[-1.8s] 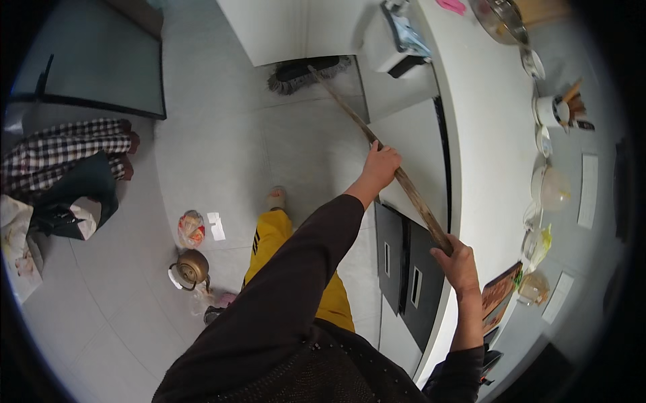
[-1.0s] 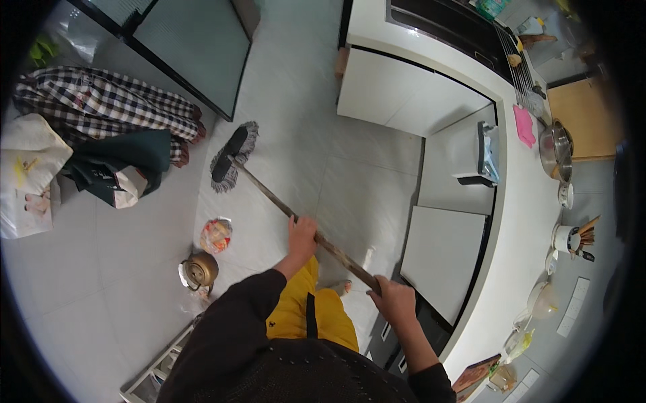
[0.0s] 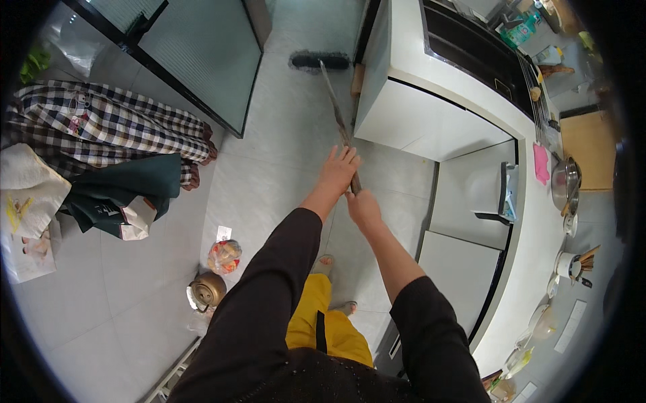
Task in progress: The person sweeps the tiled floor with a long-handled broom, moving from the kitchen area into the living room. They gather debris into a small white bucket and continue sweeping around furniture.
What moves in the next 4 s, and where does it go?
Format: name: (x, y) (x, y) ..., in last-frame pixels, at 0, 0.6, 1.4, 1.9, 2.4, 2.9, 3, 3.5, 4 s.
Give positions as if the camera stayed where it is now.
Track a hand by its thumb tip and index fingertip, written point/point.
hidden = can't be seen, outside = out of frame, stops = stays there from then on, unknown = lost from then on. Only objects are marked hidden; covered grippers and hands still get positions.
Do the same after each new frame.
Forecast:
long-handled mop with gray fringed head: (334, 103) (339, 234) (313, 215) (274, 91) (295, 197) (350, 283) (373, 290) (440, 295) (401, 247)
left hand: (350, 172)/(358, 157) (350, 319)/(366, 305) (335, 271)/(333, 271) (291, 129)/(295, 122) (321, 256)/(325, 253) (361, 323)/(360, 318) (382, 332)/(381, 326) (446, 331)/(447, 321) (434, 259)/(433, 256)
right hand: (348, 198)/(357, 202) (361, 353)/(372, 353) (345, 367)/(355, 366) (288, 162)/(302, 162) (356, 343)/(366, 338) (401, 401)/(407, 400) outside outside/(480, 399) (515, 332)/(524, 313)

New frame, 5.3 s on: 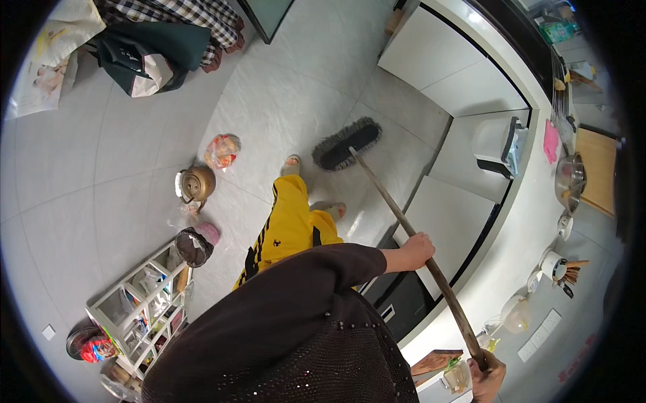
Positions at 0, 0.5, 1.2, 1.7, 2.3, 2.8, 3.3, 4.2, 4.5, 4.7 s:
long-handled mop with gray fringed head: (396, 212) (349, 179) (284, 97) (358, 22) outside outside outside outside outside outside
left hand: (420, 260)/(420, 254) (376, 217)/(377, 213) (324, 146)/(326, 143) (368, 77)/(372, 74) outside outside outside outside outside outside
right hand: (471, 360)/(479, 356) (432, 324)/(442, 316) (395, 259)/(421, 250) (432, 187)/(443, 203) (396, 4)/(400, 17) outside outside outside outside outside

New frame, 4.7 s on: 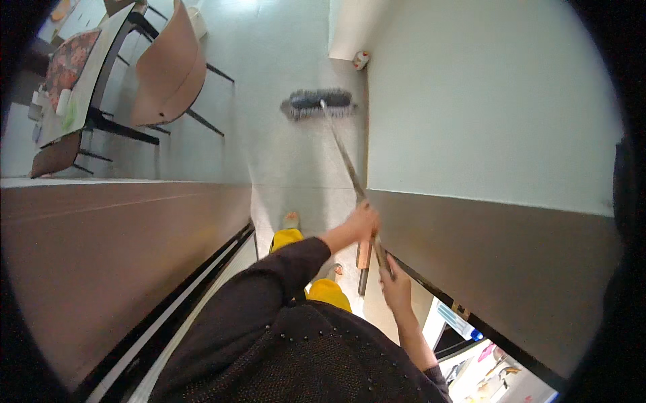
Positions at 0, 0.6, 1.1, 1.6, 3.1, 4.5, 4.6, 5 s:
long-handled mop with gray fringed head: (350, 169) (302, 163) (298, 94) (295, 61) outside (142, 33) (143, 33) (168, 1)
left hand: (371, 231)/(373, 227) (347, 230)/(351, 222) (329, 143)/(331, 139) (334, 107)/(335, 100) outside (160, 28)/(163, 31) (167, 23)/(170, 28) outside
right hand: (383, 271)/(389, 258) (368, 269)/(371, 257) (353, 164)/(353, 176) (361, 116)/(359, 122) outside (170, 2)/(168, 7) outside/(173, 3) outside

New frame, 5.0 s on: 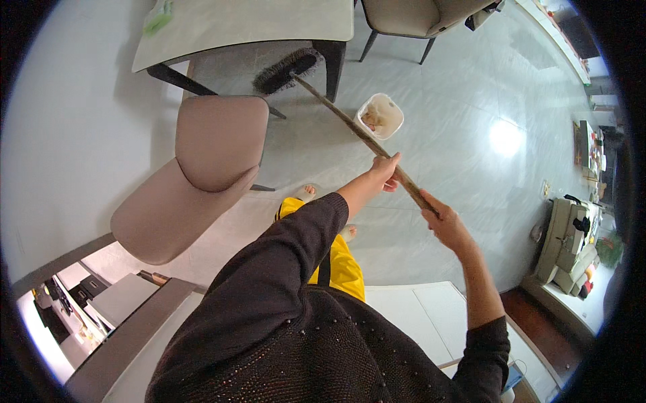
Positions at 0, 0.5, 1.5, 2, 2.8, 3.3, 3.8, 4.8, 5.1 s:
long-handled mop with gray fringed head: (346, 120) (379, 114) (374, 127) (424, 175) (456, 215) (463, 111) (370, 41) (451, 121) (458, 113)
left hand: (398, 152)/(385, 161) (407, 114)/(408, 122) (410, 120)/(416, 133) (456, 174)/(459, 188) (473, 233)/(471, 245) (476, 133)/(478, 143) (369, 58)/(368, 65) (458, 143)/(448, 147) (466, 134)/(455, 138)
right hand: (425, 210)/(423, 190) (494, 187)/(488, 163) (534, 168)/(532, 140) (551, 245)/(553, 219) (516, 319)/(529, 300) (543, 218)/(552, 201) (430, 108)/(434, 98) (519, 195)/(518, 181) (530, 187)/(529, 172)

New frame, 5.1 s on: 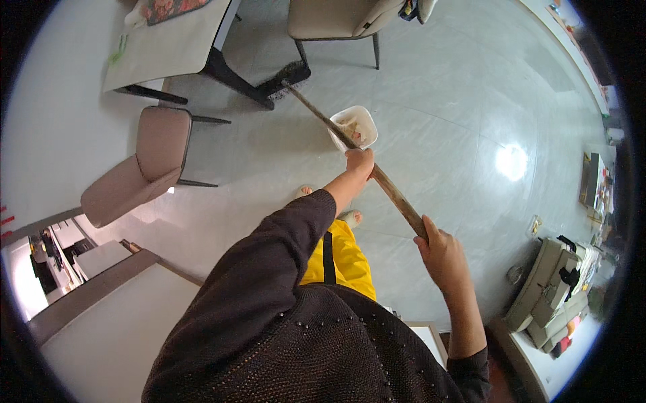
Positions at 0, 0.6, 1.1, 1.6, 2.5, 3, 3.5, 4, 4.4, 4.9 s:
long-handled mop with gray fringed head: (334, 128) (354, 155) (312, 146) (324, 203) (398, 272) (391, 217) (387, 155) (370, 127) (401, 197) (421, 246)
small white bucket: (353, 129) (353, 129) (353, 129) (353, 129) (353, 129) (327, 109) (298, 88) (303, 93) stops
left hand: (371, 153)/(359, 157) (402, 200)/(391, 204) (343, 170)/(330, 173) (353, 231)/(346, 234) (419, 290)/(413, 295) (414, 230)/(407, 237) (398, 172)/(392, 176) (381, 144)/(371, 146) (417, 236)/(403, 236) (456, 286)/(452, 298)
right hand: (420, 243)/(428, 221) (420, 319)/(435, 295) (349, 287)/(361, 259) (366, 374)/(383, 349) outside outside/(452, 391) (429, 342)/(447, 319) (384, 244)/(398, 222) (424, 337)/(436, 319) (470, 382)/(483, 373)

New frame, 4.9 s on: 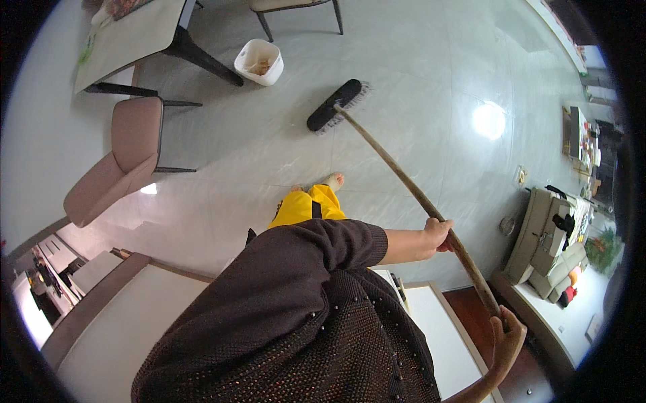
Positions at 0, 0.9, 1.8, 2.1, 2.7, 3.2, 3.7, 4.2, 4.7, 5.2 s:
long-handled mop with gray fringed head: (407, 181) (283, 174) (512, 120) (494, 167) (374, 205) (263, 261) (263, 261) (347, 247) (412, 207) (446, 202)
left hand: (452, 220)/(450, 233) (314, 165)/(322, 172) (516, 134)/(516, 146) (484, 211)/(480, 220) (335, 228)/(330, 226) (228, 267)/(222, 267) (225, 272)/(219, 272) (310, 266)/(303, 266) (376, 222)/(370, 222) (412, 209)/(408, 214)
right hand: (493, 320)/(504, 308) (392, 202)/(406, 195) (588, 166)/(593, 177) (492, 303)/(510, 303) (244, 274)/(242, 285) (148, 300)/(148, 306) (155, 306)/(154, 311) (245, 316)/(240, 323) (329, 266)/(311, 276) (397, 257)/(379, 271)

